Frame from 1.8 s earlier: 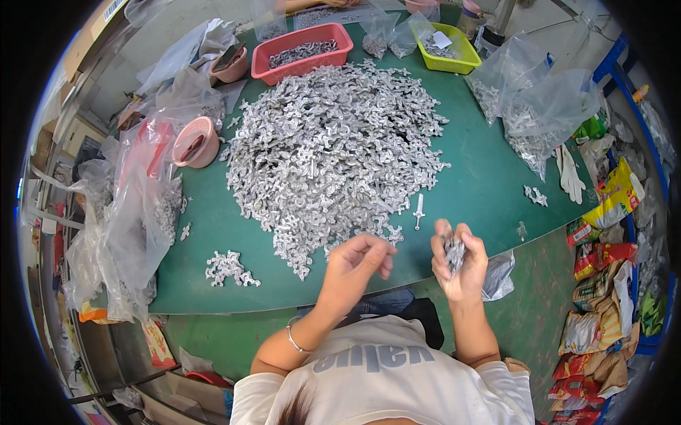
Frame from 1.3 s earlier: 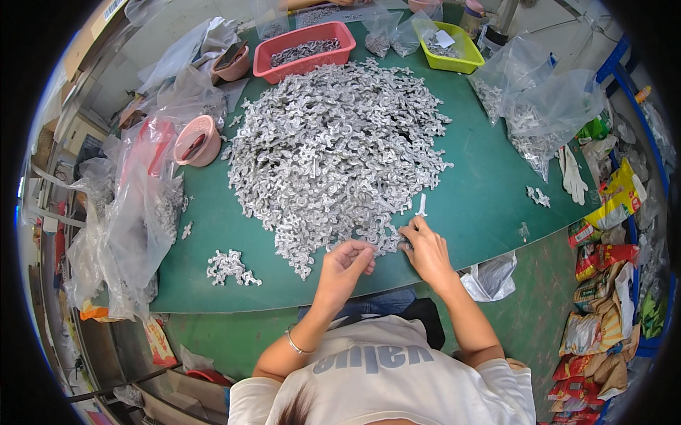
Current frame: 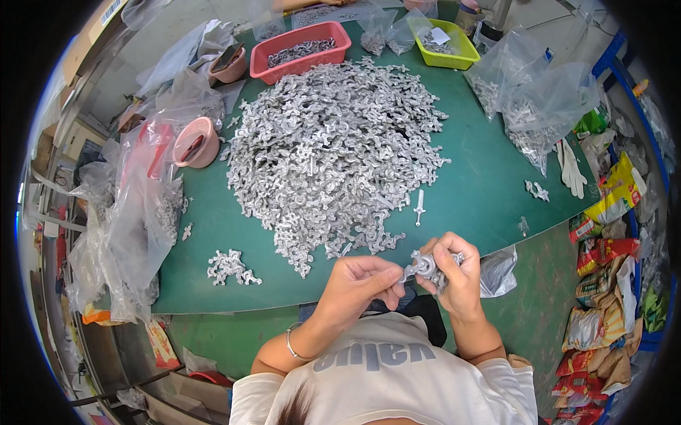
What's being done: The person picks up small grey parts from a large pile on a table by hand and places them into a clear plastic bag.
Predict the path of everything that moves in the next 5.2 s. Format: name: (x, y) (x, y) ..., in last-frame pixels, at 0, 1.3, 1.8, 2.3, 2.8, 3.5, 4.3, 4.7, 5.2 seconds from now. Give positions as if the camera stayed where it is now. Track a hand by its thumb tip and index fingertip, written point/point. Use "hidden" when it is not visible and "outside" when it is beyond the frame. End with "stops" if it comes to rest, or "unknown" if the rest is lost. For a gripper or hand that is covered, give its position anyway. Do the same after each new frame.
handful of small grey parts: (447, 268) (442, 263) (444, 274) (457, 284) (457, 311) (458, 313) (451, 263) (465, 202) (466, 172)
small grey ornate part: hidden (401, 262) (403, 268) (412, 277) (432, 292) (435, 294) (432, 226) (454, 164) (461, 80)
left hand: (392, 270)/(399, 276) (389, 269)/(391, 257) (383, 261)/(391, 266) (392, 263)/(400, 272) (432, 262)/(427, 278) (438, 265)/(430, 280) (391, 237)/(397, 233) (367, 250)/(371, 246) (368, 254)/(373, 249)
right hand: (438, 244)/(433, 261) (423, 254)/(422, 251) (429, 257)/(428, 266) (434, 282)/(438, 282) (433, 333)/(444, 310) (427, 334)/(444, 314) (443, 238)/(439, 246) (464, 169)/(463, 177) (452, 168)/(453, 169)

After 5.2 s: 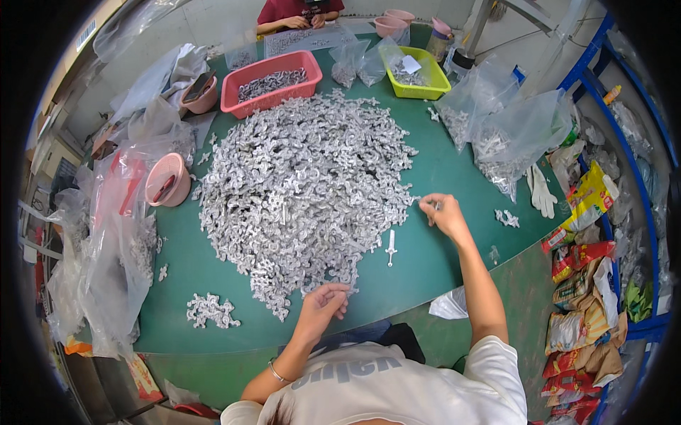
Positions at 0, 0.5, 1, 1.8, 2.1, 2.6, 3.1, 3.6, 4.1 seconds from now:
handful of small grey parts: (436, 207) (436, 240) (432, 293) (438, 321) (438, 326) (440, 330) (454, 339) (429, 295) hidden
small grey ornate part: (411, 199) (412, 198) (395, 285) (402, 313) (404, 316) (406, 320) (427, 325) (325, 307) hidden
left hand: (343, 296)/(348, 291) (351, 300)/(356, 294) (377, 297)/(374, 265) (381, 309)/(385, 314) (382, 307)/(388, 314) (386, 306)/(391, 319) (419, 301)/(420, 316) (311, 289)/(315, 297) (231, 303)/(224, 297)
right hand: (423, 204)/(423, 205) (421, 203)/(423, 200) (410, 291)/(411, 279) (423, 311)/(420, 311) (430, 313)/(424, 314) (431, 322)/(428, 318) (433, 356)/(442, 332) (408, 294)/(411, 284) (358, 295)/(360, 284)

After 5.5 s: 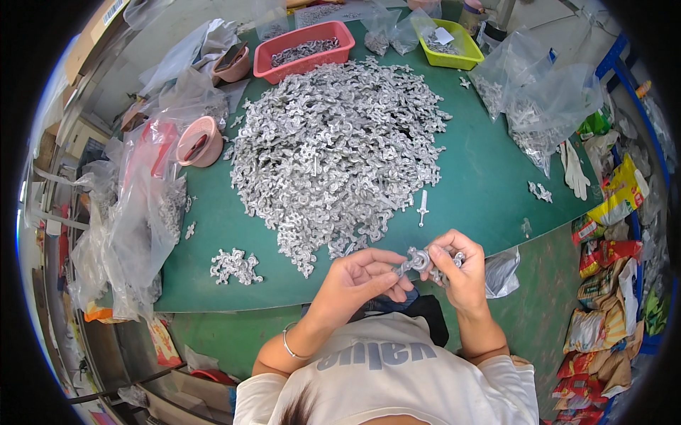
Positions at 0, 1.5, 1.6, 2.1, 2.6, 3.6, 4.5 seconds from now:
handful of small grey parts: (447, 267) (430, 247) (411, 246) (406, 250) (401, 255) (435, 275) (436, 282)
small grey ornate part: (416, 260) (301, 250) (253, 260) (250, 261) (250, 261) hidden hidden
small grey ornate part: hidden hidden hidden (380, 242) (383, 247) (406, 270) (413, 286)
left hand: (392, 275)/(401, 258) (294, 265)/(295, 255) (255, 273)/(252, 265) (254, 271)/(244, 260) (344, 263)/(345, 247) (383, 280)/(389, 284) (402, 314)/(402, 302)
right hand: (431, 247)/(429, 253) (408, 243)/(410, 232) (396, 246)/(399, 230) (390, 237)/(396, 233) (387, 258)/(387, 240) (420, 256)/(414, 266) (421, 262)/(414, 275)

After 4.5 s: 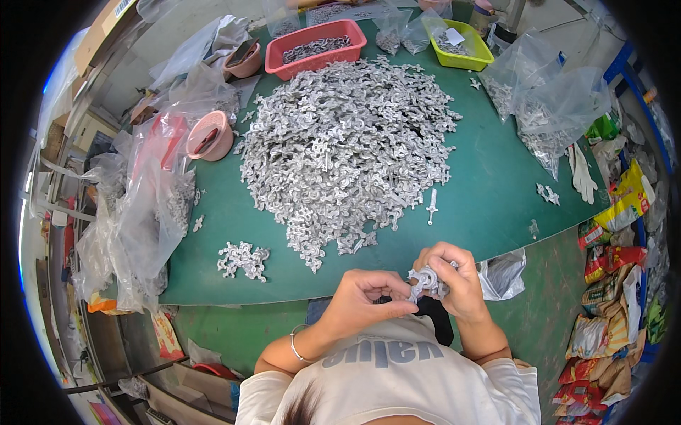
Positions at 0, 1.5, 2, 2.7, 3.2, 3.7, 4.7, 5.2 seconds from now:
handful of small grey parts: (445, 278) (428, 264) (444, 272) (417, 251) (401, 257) (399, 255) (419, 262) (421, 281)
small grey ornate part: hidden (389, 243) (418, 270) (262, 250) stops
small grey ornate part: hidden hidden hidden hidden (356, 245) (355, 243) (387, 257) (395, 262)
left hand: (410, 310)/(410, 298) (375, 253)/(377, 244) (396, 280)/(401, 275) (263, 262)/(260, 257) (346, 259)/(346, 244) (342, 245)/(340, 241) (371, 262)/(367, 260) (374, 258)/(378, 265)
right hand: (430, 259)/(424, 272) (419, 249)/(411, 243) (433, 266)/(426, 261) (398, 250)/(400, 247) (386, 260)/(387, 248) (380, 255)/(381, 245) (403, 249)/(402, 260) (416, 255)/(411, 273)

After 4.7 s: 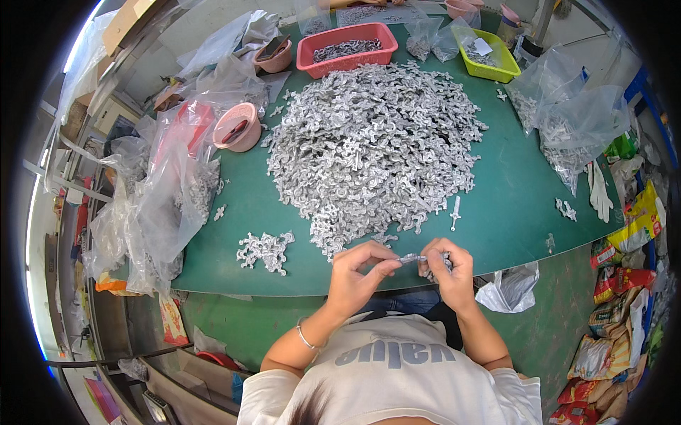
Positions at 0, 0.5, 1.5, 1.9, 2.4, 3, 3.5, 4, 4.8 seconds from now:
handful of small grey parts: (442, 266) (443, 284) (465, 271) (463, 269) (446, 274) (466, 281) (468, 291) (474, 295) (465, 233)
small grey ornate part: hidden hidden (383, 238) (385, 240) (389, 242) (423, 272) (425, 277) (432, 281) (256, 259)
left hand: (395, 262)/(391, 260) (399, 258)/(402, 266) (414, 269)/(414, 261) (378, 245)/(371, 235) (383, 246)/(381, 241) (407, 275)/(408, 263) (408, 281)/(411, 264) (415, 284)/(418, 266) (262, 257)/(257, 249)
right hand: (427, 252)/(425, 262) (440, 258)/(434, 276) (473, 249)/(466, 255) (477, 240)/(471, 250) (451, 245)/(444, 254) (442, 280)/(440, 268) (440, 288)/(444, 275) (446, 291)/(451, 280) (454, 234)/(463, 227)

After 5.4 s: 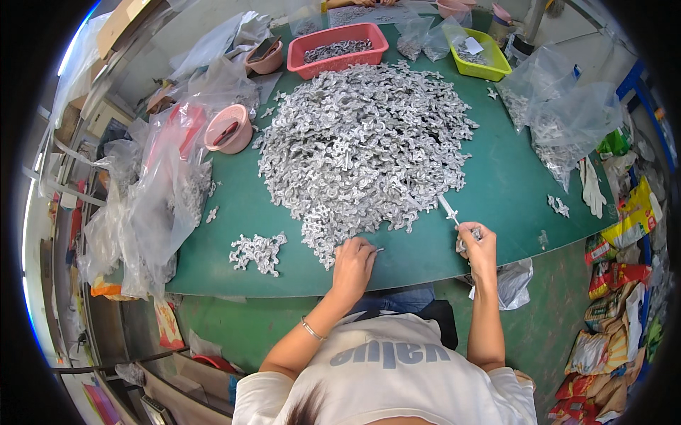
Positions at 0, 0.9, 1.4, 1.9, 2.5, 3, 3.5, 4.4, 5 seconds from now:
handful of small grey parts: (468, 240) (477, 241) (489, 235) (609, 196) (597, 154) (430, 186) (454, 221) (449, 252) (454, 175)
grey sword-shaped part: (449, 210) (464, 206) (476, 198) (604, 148) hidden hidden hidden hidden hidden
small thin grey fragment: (378, 251) (385, 235) hidden hidden hidden hidden hidden hidden hidden
small grey ornate part: hidden hidden hidden hidden hidden (423, 191) (427, 204) (414, 248) (260, 256)
left hand: (373, 258)/(372, 248) (379, 235)/(385, 236) (382, 77)/(376, 65) (373, 234)/(381, 221) (366, 248)/(371, 234) (383, 264)/(389, 248) (382, 256)/(385, 232) (393, 261)/(393, 243) (267, 251)/(262, 243)
right hand: (460, 227)/(457, 232) (472, 223)/(468, 227) (484, 213)/(480, 218) (600, 176)/(598, 178) (582, 139)/(582, 142) (423, 188)/(434, 180) (439, 212)/(438, 216) (431, 248)/(430, 250) (445, 173)/(447, 161)

